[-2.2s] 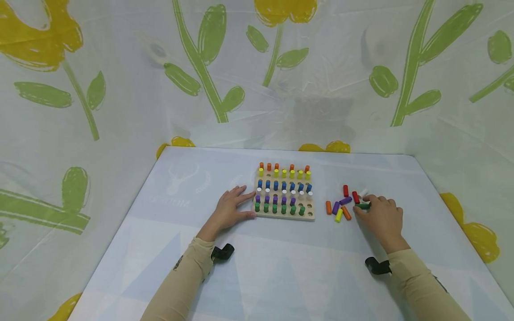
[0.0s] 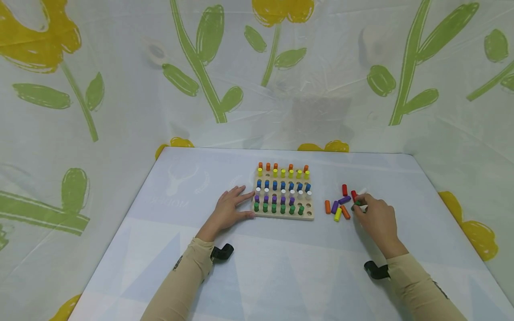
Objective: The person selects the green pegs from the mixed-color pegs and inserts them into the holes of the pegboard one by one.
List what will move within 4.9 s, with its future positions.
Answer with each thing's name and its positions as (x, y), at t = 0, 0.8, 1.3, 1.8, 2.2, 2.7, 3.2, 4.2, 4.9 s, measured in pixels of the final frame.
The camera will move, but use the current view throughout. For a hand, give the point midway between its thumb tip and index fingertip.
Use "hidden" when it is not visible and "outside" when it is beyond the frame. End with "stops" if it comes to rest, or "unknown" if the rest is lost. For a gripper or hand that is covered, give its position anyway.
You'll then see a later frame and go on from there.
green wooden peg: (357, 206) (351, 202) (343, 202) (334, 203) (327, 205) (317, 206) (312, 208) stops
right hand: (356, 205) (346, 203) (338, 206) (330, 207) (322, 207) (313, 209) (308, 211) (319, 211) (336, 210)

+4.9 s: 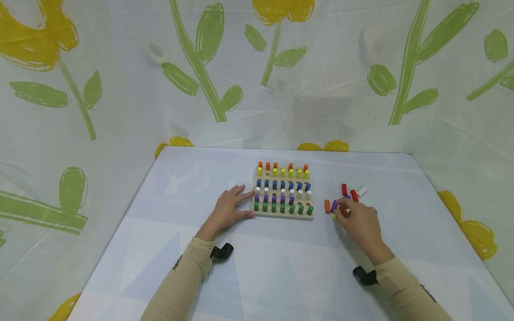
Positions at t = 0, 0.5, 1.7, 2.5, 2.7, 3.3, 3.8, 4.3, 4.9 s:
green wooden peg: (370, 212) (370, 212) (370, 212) (369, 213) (367, 213) (359, 211) (360, 213) stops
right hand: (336, 210) (343, 210) (364, 214) (366, 217) (366, 217) (359, 214) stops

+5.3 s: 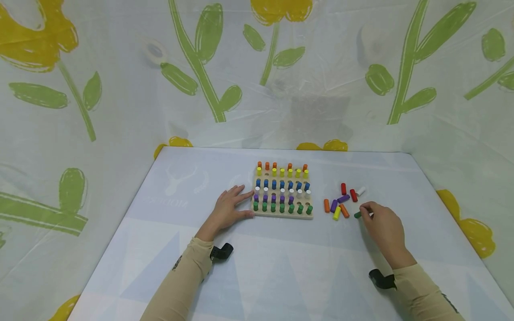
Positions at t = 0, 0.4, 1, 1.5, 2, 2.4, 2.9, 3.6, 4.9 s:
green wooden peg: (359, 214) (358, 214) (360, 212) (360, 210) (354, 207) (346, 205) (336, 203) (323, 202) (310, 199)
right hand: (361, 212) (360, 211) (357, 214) (356, 212) (351, 209) (343, 208) (333, 207) (321, 203) (309, 201)

